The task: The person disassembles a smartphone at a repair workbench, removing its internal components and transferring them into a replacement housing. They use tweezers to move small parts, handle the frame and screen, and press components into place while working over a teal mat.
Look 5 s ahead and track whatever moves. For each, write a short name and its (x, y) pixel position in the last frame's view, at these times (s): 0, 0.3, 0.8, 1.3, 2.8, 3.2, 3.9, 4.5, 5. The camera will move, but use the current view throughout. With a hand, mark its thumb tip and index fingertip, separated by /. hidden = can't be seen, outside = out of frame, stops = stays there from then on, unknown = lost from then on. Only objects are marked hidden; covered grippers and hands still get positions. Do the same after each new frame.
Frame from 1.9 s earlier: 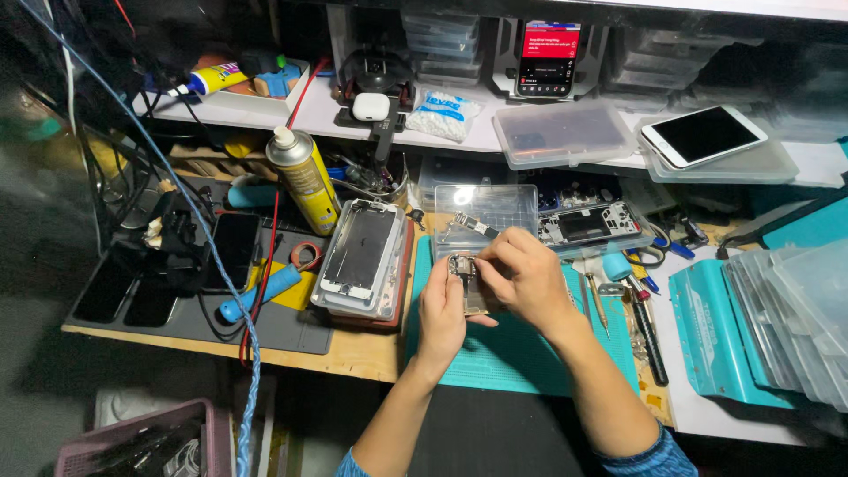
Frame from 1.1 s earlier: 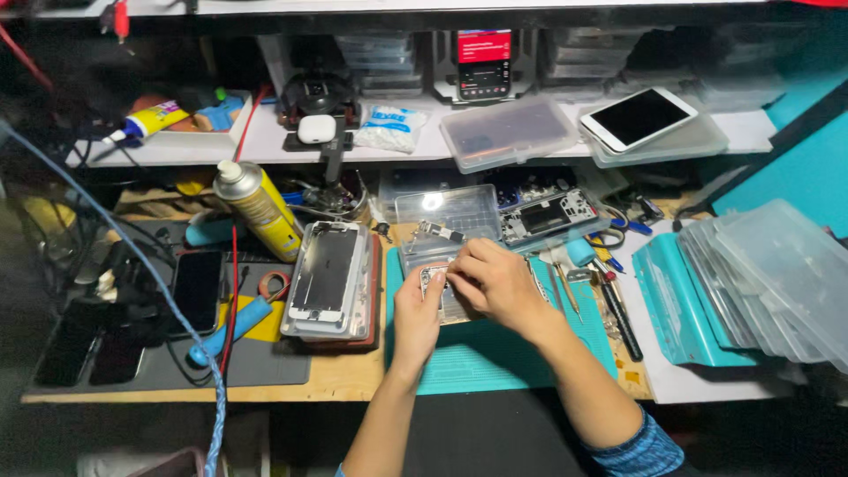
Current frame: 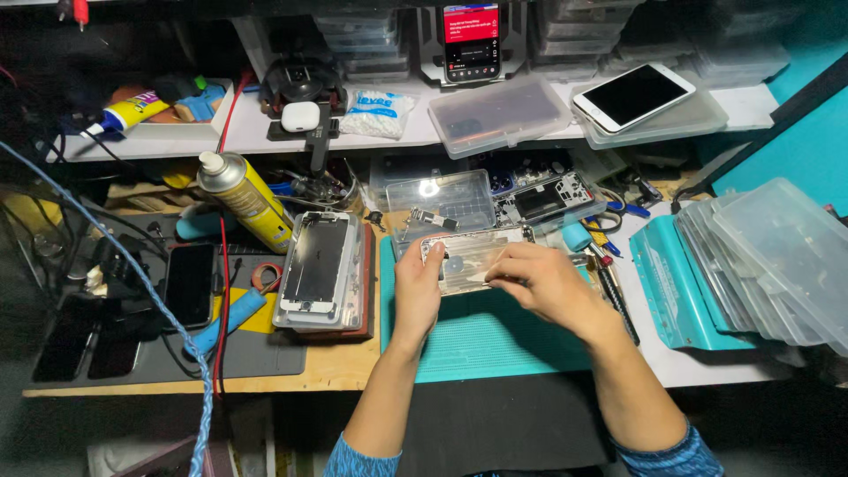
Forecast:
gold phone back housing: (474, 261) (475, 261) (471, 265) (471, 264) (470, 285) stops
left hand: (440, 245)/(448, 238) (438, 245)/(448, 238) (437, 248)/(445, 240) (436, 246)/(445, 239) (452, 259)/(458, 255) (453, 258)/(461, 253) (452, 258)/(460, 253) (451, 259)/(456, 259) (450, 259)/(453, 262)
right hand: (496, 287)/(493, 276) (488, 287)/(484, 274) (487, 285)/(491, 277) (484, 287)/(485, 278) (460, 260)/(461, 245) (463, 255)/(468, 248) (467, 254)/(469, 251) (464, 257)/(468, 252) (461, 264)/(462, 255)

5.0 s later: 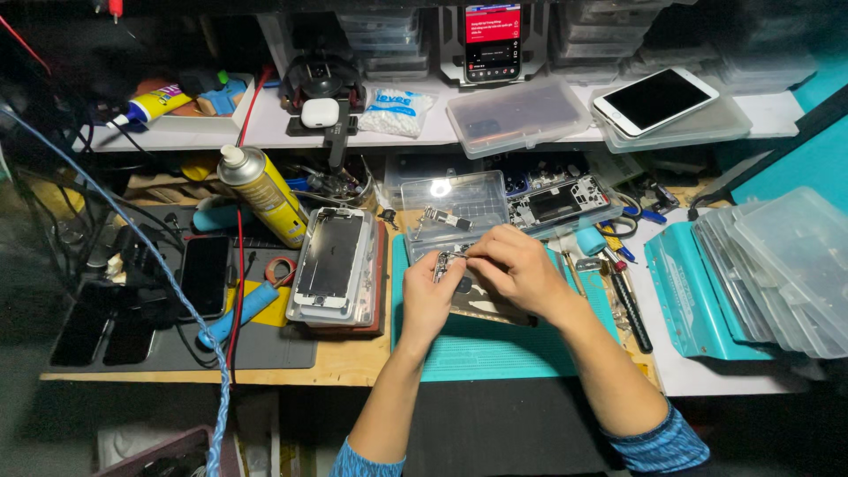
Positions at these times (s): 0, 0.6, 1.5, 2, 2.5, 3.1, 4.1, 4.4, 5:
gold phone back housing: (482, 290) (479, 288) (475, 286) (475, 291) (453, 288) (372, 202) (425, 209) (386, 210) (362, 217)
slim brass screwdriver: (575, 277) (575, 277) (575, 277) (575, 277) (575, 277) (575, 277) (569, 245) (517, 250) hidden
left hand: (462, 260)/(464, 262) (455, 257)/(458, 261) (455, 257)/(459, 260) (455, 268)/(453, 265) (430, 270)/(429, 266) (377, 245)/(377, 233) (426, 248)/(428, 233) (394, 251)/(392, 236) (372, 257)/(371, 241)
right hand: (474, 265)/(475, 256) (471, 258)/(475, 252) (468, 258)/(477, 257) (464, 266)/(474, 261) (439, 265)/(440, 247) (485, 261)/(483, 252) (560, 265)/(567, 264) (511, 256)/(515, 248) (467, 255)/(458, 241)

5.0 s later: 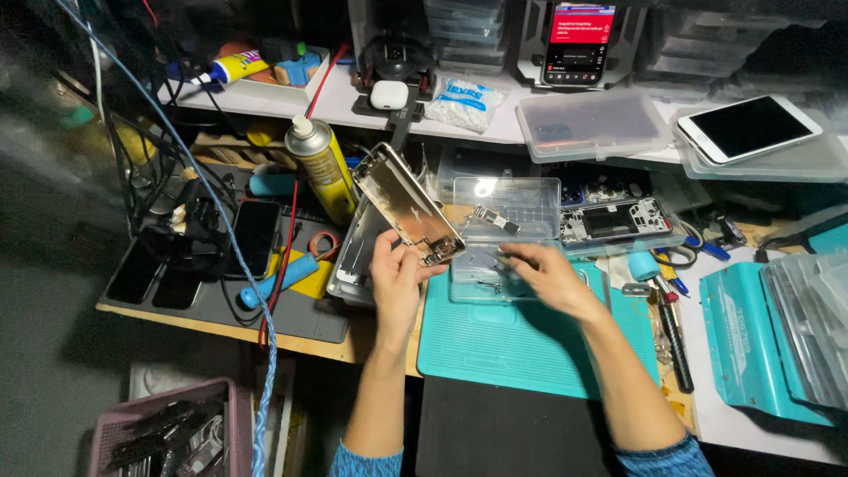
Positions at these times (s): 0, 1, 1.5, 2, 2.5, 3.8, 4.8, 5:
gold phone back housing: (408, 205) (401, 208) (434, 206) (498, 212) (435, 200) (474, 202) stops
small flex cable component: hidden (483, 247) (530, 253) (526, 250) (529, 255) (488, 259) stops
left hand: (412, 246)/(413, 230) (408, 249)/(407, 233) (433, 248)/(433, 232) (483, 257)/(484, 235) (434, 248)/(429, 225) (477, 256)/(467, 233) stops
right hand: (507, 260)/(499, 244) (487, 252)/(488, 244) (548, 252)/(541, 243) (551, 258)/(541, 250) (559, 260)/(545, 250) (500, 273)/(497, 256) stops

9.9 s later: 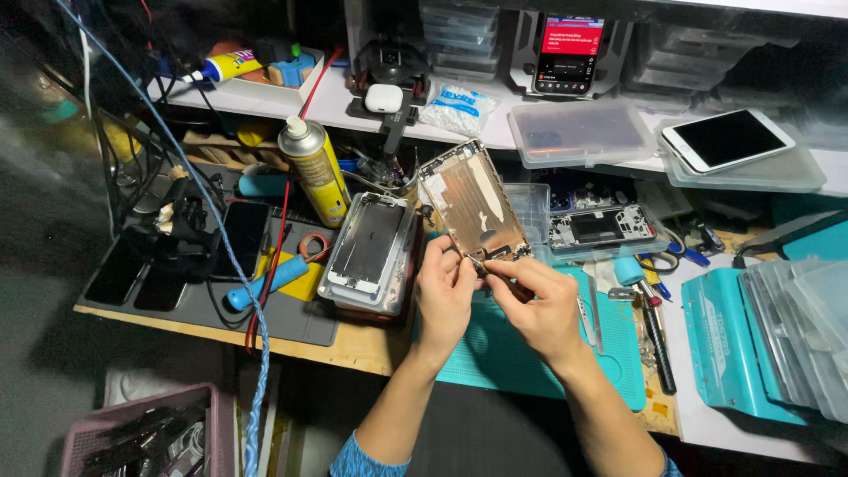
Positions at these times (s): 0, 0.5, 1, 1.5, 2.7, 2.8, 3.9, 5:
gold phone back housing: (473, 205) (475, 204) (474, 207) (476, 212) (476, 215) (476, 215) (478, 214) (529, 242)
small flex cable component: (482, 266) (480, 267) (479, 268) (479, 266) (480, 269) (480, 269) (485, 269) (525, 279)
left hand: (469, 258)/(463, 239) (467, 258)/(465, 235) (464, 254)/(467, 237) (465, 255)/(467, 242) (464, 257)/(467, 241) (463, 258)/(466, 240) (465, 260)/(468, 237) (500, 276)/(504, 255)
right hand: (493, 278)/(491, 262) (489, 280)/(487, 262) (488, 284)/(484, 266) (487, 288)/(482, 268) (489, 283)/(486, 268) (489, 283)/(486, 268) (496, 282)/(495, 266) (541, 292)/(545, 279)

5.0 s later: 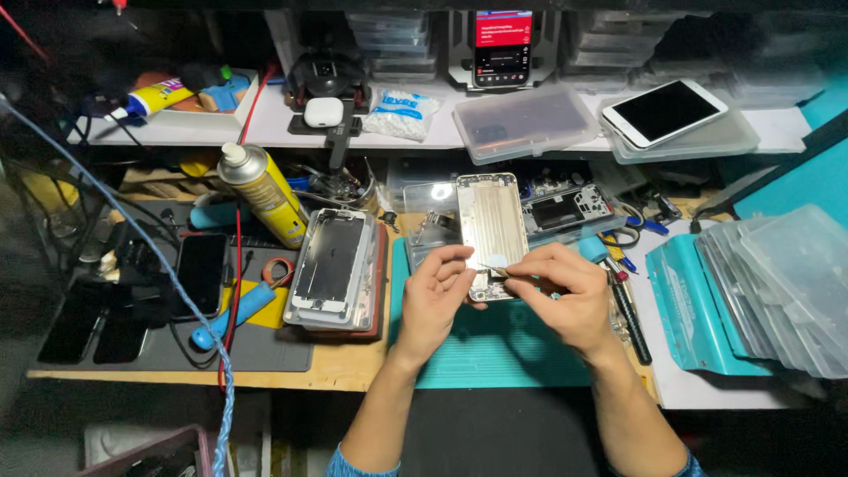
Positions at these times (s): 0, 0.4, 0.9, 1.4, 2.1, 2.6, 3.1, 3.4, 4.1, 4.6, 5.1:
small flex cable component: (494, 273) (497, 278) (496, 278) (496, 278) (492, 276) (476, 278) stops
left hand: (471, 273)/(472, 251) (476, 279)/(477, 267) (474, 279)/(475, 270) (475, 279)/(476, 271) (468, 282)/(449, 236) (457, 279)/(459, 250) stops
right hand: (512, 284)/(513, 270) (515, 290)/(516, 274) (516, 290)/(515, 273) (516, 290)/(515, 273) (514, 286)/(512, 269) (489, 288)/(486, 276) (485, 287)/(482, 275) (484, 288)/(479, 275) (483, 289)/(477, 275) (481, 285)/(478, 274) (487, 280)/(485, 272)

